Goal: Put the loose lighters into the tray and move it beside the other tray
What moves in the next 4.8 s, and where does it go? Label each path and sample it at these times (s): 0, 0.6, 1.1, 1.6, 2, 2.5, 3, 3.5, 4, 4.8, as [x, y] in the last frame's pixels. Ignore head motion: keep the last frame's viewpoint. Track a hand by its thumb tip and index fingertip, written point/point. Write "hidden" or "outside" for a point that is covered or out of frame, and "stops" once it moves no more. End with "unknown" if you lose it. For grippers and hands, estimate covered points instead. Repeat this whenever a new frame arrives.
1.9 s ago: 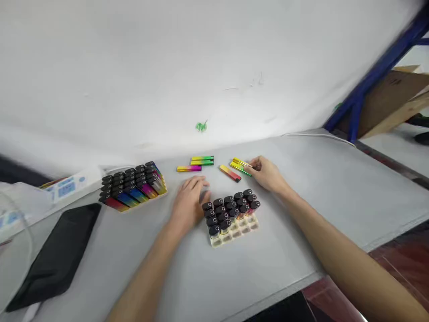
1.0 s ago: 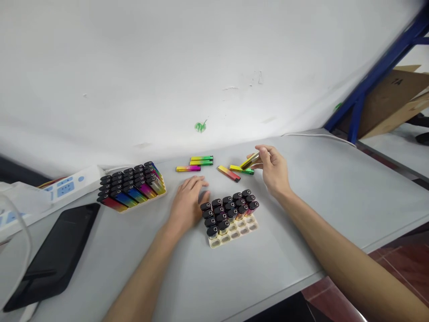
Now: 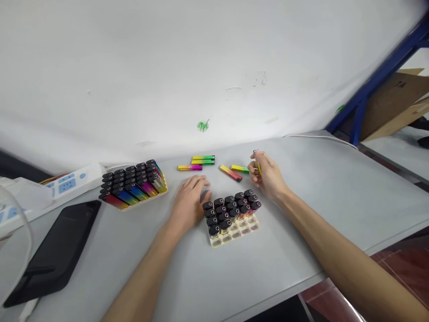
yellow-gold lighter: [258, 166] [262, 165] [262, 166] [254, 166] [259, 164] [240, 227] [237, 222] stops
red-yellow lighter: [231, 173] [231, 173] [231, 173] [231, 173] [231, 173] [231, 173] [231, 173] [229, 176] [250, 168] [253, 173]
right hand: [254, 150]/[253, 159] [259, 152]/[263, 170] [259, 153]/[263, 171] [253, 153]/[247, 168] [266, 151]/[264, 155] [244, 231]/[247, 223] [250, 174]/[252, 182] [242, 180]/[244, 176] [248, 158]/[249, 160] [250, 158]/[256, 181]

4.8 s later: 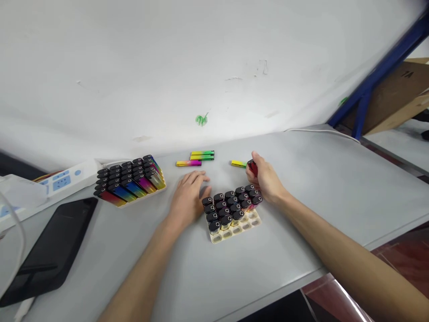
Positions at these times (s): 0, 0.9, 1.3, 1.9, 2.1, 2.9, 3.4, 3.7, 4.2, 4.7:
red-yellow lighter: [253, 168] [258, 165] [259, 209] [248, 214] stops
green-yellow lighter: [241, 164] [241, 164] [241, 164] [241, 164] [241, 164] [259, 168] [268, 168] [266, 168] [261, 168] [275, 194]
right hand: [251, 153]/[256, 177] [254, 156]/[257, 165] [265, 215]/[264, 198] [255, 191]/[249, 189] [248, 170]/[249, 164] [257, 152]/[254, 174] [263, 156]/[271, 175] [264, 153]/[270, 175] [257, 156]/[256, 172] [282, 196]/[283, 185]

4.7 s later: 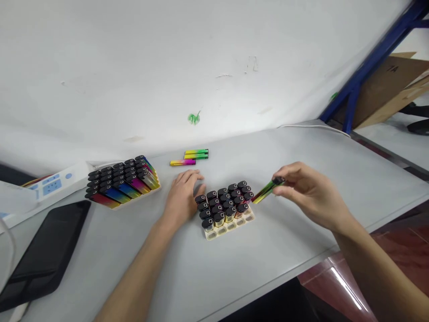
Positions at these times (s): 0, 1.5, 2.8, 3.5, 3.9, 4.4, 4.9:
green-yellow lighter: [267, 190] [252, 206] stops
green-yellow lighter: [196, 151] [196, 151] [230, 164] [258, 154] [261, 158] [259, 158] [253, 165]
right hand: [273, 191]/[275, 180] [208, 159]/[203, 151] [237, 168]/[241, 166] [251, 146]/[256, 152] [258, 146]/[263, 162] [256, 148]/[261, 164] [246, 151]/[249, 162]

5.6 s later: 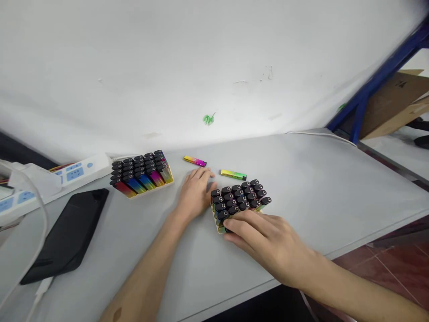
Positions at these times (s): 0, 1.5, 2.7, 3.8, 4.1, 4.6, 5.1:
green-yellow lighter: [233, 174] [267, 167] [264, 168] [235, 224] stops
magenta-yellow lighter: [195, 161] [195, 161] [195, 161] [195, 161] [195, 161] [195, 161] [253, 153]
left hand: [214, 182]/[215, 178] [213, 183]/[215, 179] [213, 183]/[215, 179] [214, 183]/[215, 179] [214, 183]/[216, 179] [202, 173]/[203, 175] [209, 177]/[212, 180]
right hand: [231, 236]/[228, 229] [270, 148]/[261, 173] [265, 151]/[255, 166] [240, 232]/[240, 229] [229, 209]/[242, 217] [203, 165]/[205, 160] [252, 139]/[250, 142]

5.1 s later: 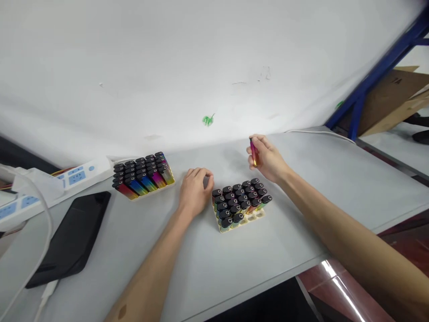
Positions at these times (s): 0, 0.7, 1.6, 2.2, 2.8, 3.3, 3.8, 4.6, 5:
magenta-yellow lighter: [253, 152] [263, 160] [265, 162] [259, 165] [250, 218] [247, 219] hidden hidden hidden
cream tray of lighters: [240, 205] [240, 205] [240, 205] [240, 205] [240, 205] [240, 205] [232, 200] [196, 158] [191, 159]
left hand: [210, 177]/[213, 180] [211, 178]/[213, 181] [212, 178]/[214, 180] [211, 178]/[214, 181] [213, 178]/[214, 180] [213, 178]/[214, 181] [208, 179]/[213, 179] [216, 176]/[220, 175] [218, 177]/[223, 179]
right hand: [252, 139]/[250, 141] [265, 143]/[256, 160] [261, 152]/[264, 169] [255, 157]/[256, 164] [255, 226]/[251, 219] [232, 247]/[229, 191] [213, 224]/[209, 183] [187, 163]/[181, 149] [165, 172]/[165, 143]

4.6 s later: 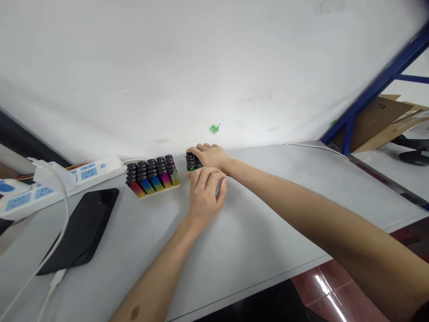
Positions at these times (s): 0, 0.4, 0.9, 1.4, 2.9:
left hand: [221, 179]/[225, 179] [223, 181]/[227, 182] [225, 186]/[226, 188] [222, 190]/[224, 186] [222, 190]/[224, 187]
right hand: [193, 166]/[188, 153] [174, 173]/[174, 146] [248, 152]/[239, 151] [236, 172]/[235, 174] [236, 172]/[235, 175]

